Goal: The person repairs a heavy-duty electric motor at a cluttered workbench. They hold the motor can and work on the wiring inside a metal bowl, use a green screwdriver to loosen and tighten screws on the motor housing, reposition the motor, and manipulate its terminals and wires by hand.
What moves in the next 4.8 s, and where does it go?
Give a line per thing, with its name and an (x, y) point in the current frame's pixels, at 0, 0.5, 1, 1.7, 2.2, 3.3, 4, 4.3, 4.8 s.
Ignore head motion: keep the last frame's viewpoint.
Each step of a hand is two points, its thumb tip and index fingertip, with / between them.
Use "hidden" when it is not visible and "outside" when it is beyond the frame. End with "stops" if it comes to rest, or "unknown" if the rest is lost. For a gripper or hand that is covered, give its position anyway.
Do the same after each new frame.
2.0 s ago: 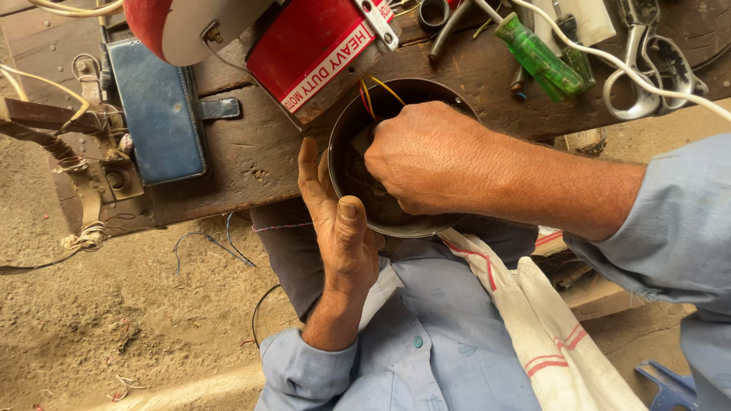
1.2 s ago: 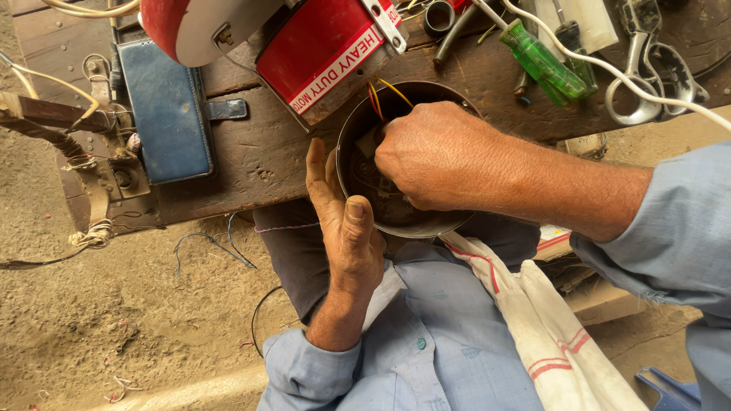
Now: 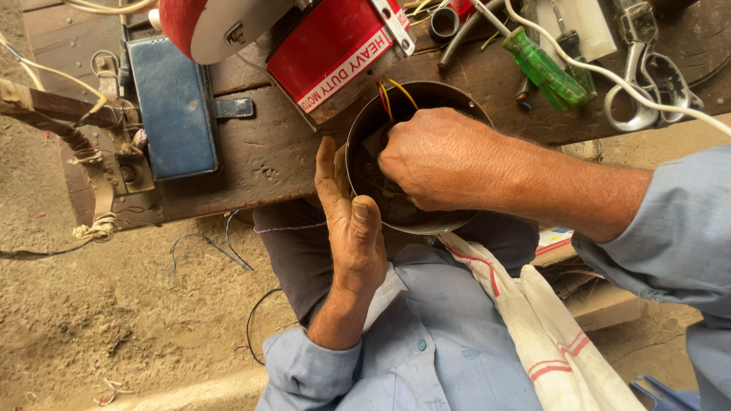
red and yellow motor wires: (394, 102) (396, 104) (395, 105) (391, 107) (389, 107) (393, 110) (389, 120) stops
left hand: (360, 211)/(325, 141) (362, 212)/(326, 140) (366, 213)/(331, 139) (367, 211)/(330, 139) (364, 207)/(328, 136) (344, 181)/(321, 131) (386, 202)/(369, 164) (377, 197)/(380, 179) (367, 185)/(361, 174)
right hand: (418, 183)/(426, 174) (411, 184)/(420, 173) (413, 185)/(419, 177) (407, 184)/(413, 178) (402, 184)/(403, 178) (431, 183)/(432, 175) (409, 190)/(402, 172) (412, 187)/(403, 172) (418, 184)/(409, 168)

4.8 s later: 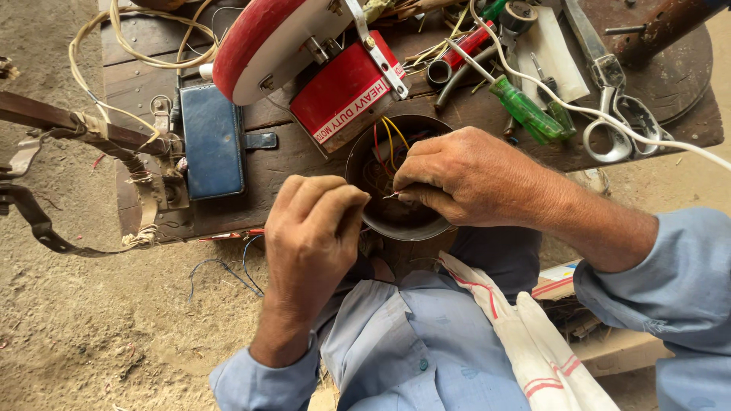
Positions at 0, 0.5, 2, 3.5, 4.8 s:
round steel motor can: (408, 178) (408, 178) (408, 178) (421, 158) (423, 162)
red and yellow motor wires: (391, 148) (390, 146) (396, 143) (395, 131) (394, 130)
left hand: (366, 198)/(360, 189) (380, 216)/(378, 210) (376, 207)/(346, 165) (383, 199)/(360, 156) (379, 198)/(360, 156)
right hand: (410, 201)/(403, 187) (402, 203)/(406, 188) (416, 187)/(414, 171) (438, 181)/(444, 173) (438, 185)/(441, 175)

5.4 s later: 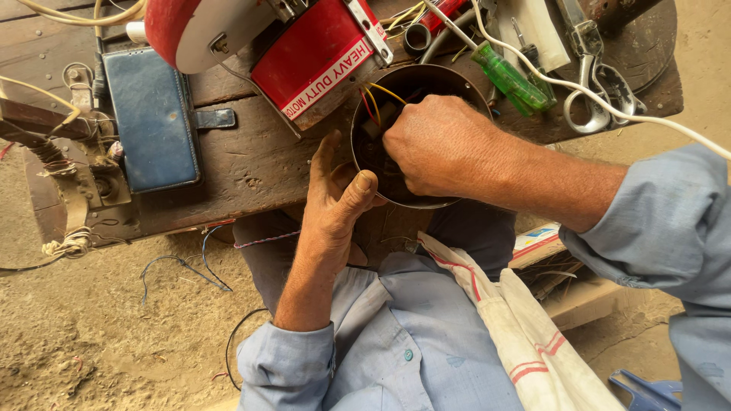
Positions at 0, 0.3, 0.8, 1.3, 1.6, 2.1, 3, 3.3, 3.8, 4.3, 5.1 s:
large green-handled screwdriver: (500, 72) (500, 72) (500, 72) (500, 72) (500, 72) (500, 72) (500, 72) (502, 67) (605, 113) (481, 133) (469, 136)
red and yellow motor wires: (377, 105) (377, 104) (375, 105) (374, 105) (373, 105) (374, 104) (415, 106) stops
left hand: (369, 180)/(336, 134) (369, 179)/(335, 134) (371, 177)/(335, 134) (371, 175)/(336, 134) (370, 174)/(337, 134) (369, 175)/(340, 134) (367, 172)/(362, 139) (367, 170)/(362, 141) (370, 167)/(361, 137) (371, 170)/(364, 138) (369, 171)/(358, 141)
right hand: (420, 162)/(425, 152) (416, 161)/(423, 153) (409, 163)/(419, 158) (397, 160)/(394, 153) (400, 159)/(405, 159) (403, 158)/(411, 156) (525, 90)/(530, 73) (515, 105)/(528, 67) (602, 174)/(703, 82) (473, 165)/(532, 113) (423, 169)/(515, 119)

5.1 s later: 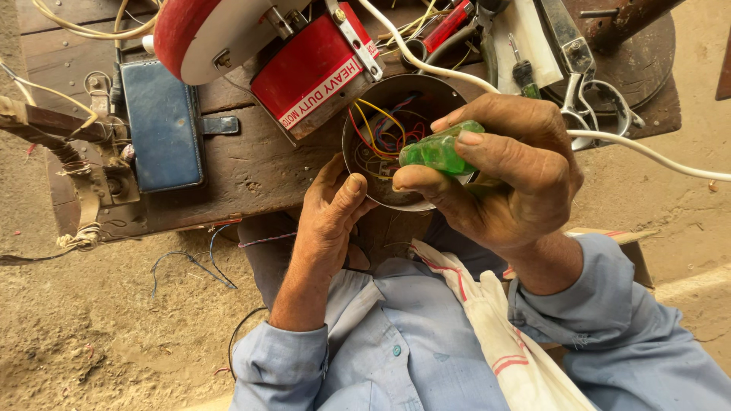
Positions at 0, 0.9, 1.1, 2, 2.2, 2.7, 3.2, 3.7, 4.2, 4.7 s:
large green-handled screwdriver: (434, 154) (416, 157) (412, 158) (424, 160) (415, 155) (401, 136) (404, 123) (401, 125) (413, 142) (407, 143)
right hand: (393, 183)/(468, 142) (401, 182)/(432, 146) (392, 196)/(430, 150) (409, 200)/(443, 159) (401, 204)/(424, 157) (375, 197)/(417, 134) (390, 166)/(434, 115) (390, 184)/(436, 122) (389, 190)/(437, 134) (400, 198)/(439, 130)

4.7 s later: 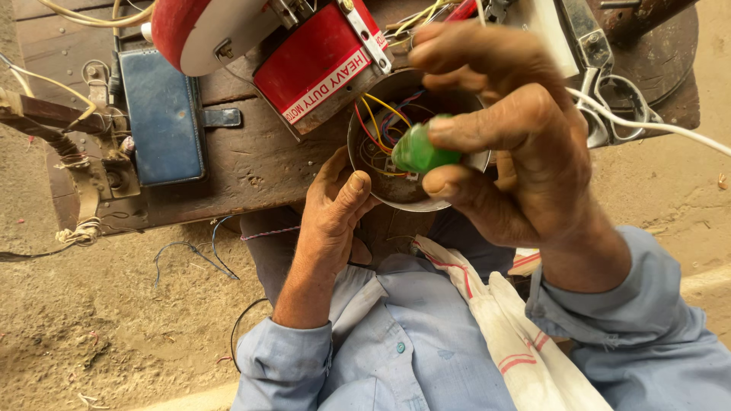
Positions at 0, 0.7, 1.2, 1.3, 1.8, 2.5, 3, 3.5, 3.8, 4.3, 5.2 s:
round steel motor can: (419, 140) (419, 140) (418, 140) (417, 140) (417, 139) (412, 145) (410, 152) (412, 162) (435, 181) (435, 168) (470, 158)
large green-handled screwdriver: (420, 148) (414, 137) (415, 138) (418, 140) (435, 136) (629, 239) (507, 135) (512, 108) (523, 110) stops
left hand: (359, 179)/(356, 145) (360, 180)/(357, 144) (360, 180)/(355, 144) (360, 178)/(355, 144) (361, 175)/(355, 144) (351, 179)/(345, 149) (410, 232)/(390, 202) (409, 234)/(384, 215) (386, 227)/(375, 212) (368, 200)/(370, 194) (346, 119)/(290, 7)
right hand: (410, 204)/(454, 133) (393, 186)/(450, 142) (407, 197)/(446, 146) (404, 183)/(443, 149) (410, 168)/(466, 155) (587, 289)/(620, 299) (493, 171)/(510, 177) (511, 139)/(522, 133) (494, 221)/(524, 149) (439, 253)/(518, 123) (488, 228)/(552, 118)

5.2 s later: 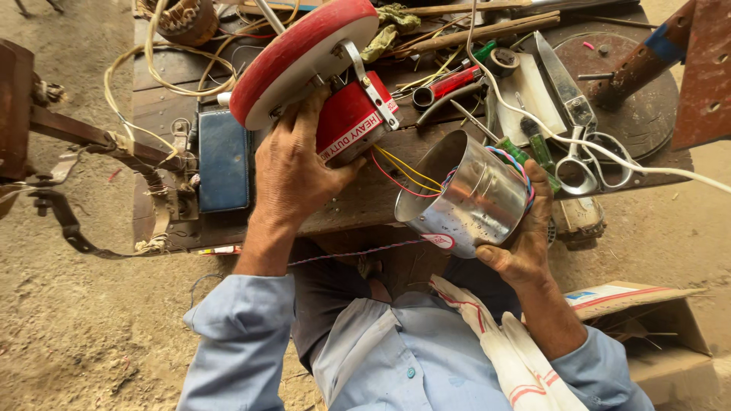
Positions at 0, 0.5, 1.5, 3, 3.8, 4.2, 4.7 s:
round steel motor can: (465, 196) (463, 231) (463, 226) (444, 201) (434, 197) stops
red heavy-duty motor with disc and shaft: (346, 118) (396, 169) (392, 183) (365, 160) (358, 158) (362, 154) (364, 150)
left hand: (363, 162)/(324, 85) (405, 210)/(374, 136) (378, 114)/(353, 100) (355, 95)/(321, 87) (338, 85)/(306, 80) (345, 83)/(311, 81) (351, 76)/(311, 78)
right hand: (479, 255)/(532, 165) (460, 291)/(531, 208) (491, 271)/(518, 197) (465, 229)/(494, 159) (447, 231)/(481, 160) (456, 228)/(484, 161) (456, 230)/(477, 153)

